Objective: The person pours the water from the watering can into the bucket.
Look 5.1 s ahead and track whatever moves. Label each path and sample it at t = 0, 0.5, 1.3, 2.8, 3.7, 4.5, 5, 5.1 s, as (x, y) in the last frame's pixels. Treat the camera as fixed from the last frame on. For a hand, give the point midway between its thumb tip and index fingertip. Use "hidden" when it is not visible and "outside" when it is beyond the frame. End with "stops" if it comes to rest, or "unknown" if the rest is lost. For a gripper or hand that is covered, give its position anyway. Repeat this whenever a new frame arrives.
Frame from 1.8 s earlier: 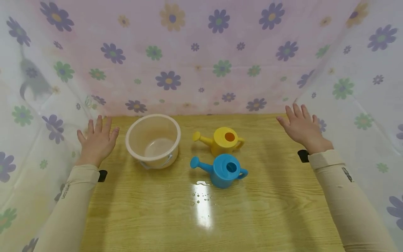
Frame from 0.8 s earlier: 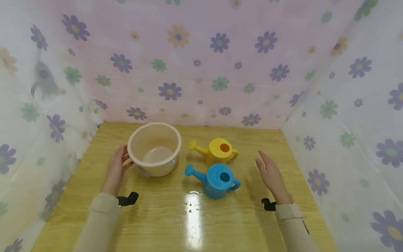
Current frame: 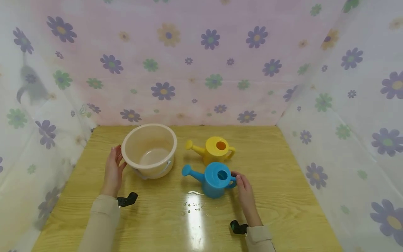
blue watering can: (216, 180) (215, 179) (213, 179) (215, 172) (208, 168) (207, 166) stops
left hand: (120, 147) (132, 151) (128, 156) (129, 153) stops
right hand: (239, 175) (235, 180) (236, 182) (239, 173) (231, 168) (227, 164) stops

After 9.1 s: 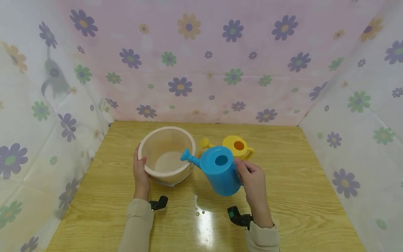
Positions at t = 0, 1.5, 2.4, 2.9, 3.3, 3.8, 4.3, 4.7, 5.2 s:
right hand: (243, 169) (245, 171) (243, 170) (241, 170) (241, 170) (237, 170) stops

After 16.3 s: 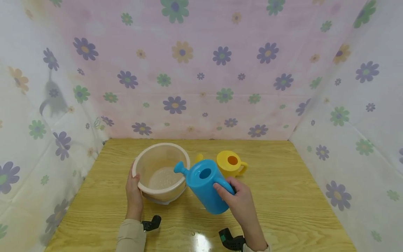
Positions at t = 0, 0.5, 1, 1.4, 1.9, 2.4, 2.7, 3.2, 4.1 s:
blue watering can: (207, 185) (206, 184) (205, 184) (210, 186) (207, 185) (205, 186) (203, 187) (198, 189) (195, 182)
right hand: (221, 188) (219, 186) (220, 187) (226, 187) (223, 187) (221, 187) (219, 187) (214, 185) (209, 175)

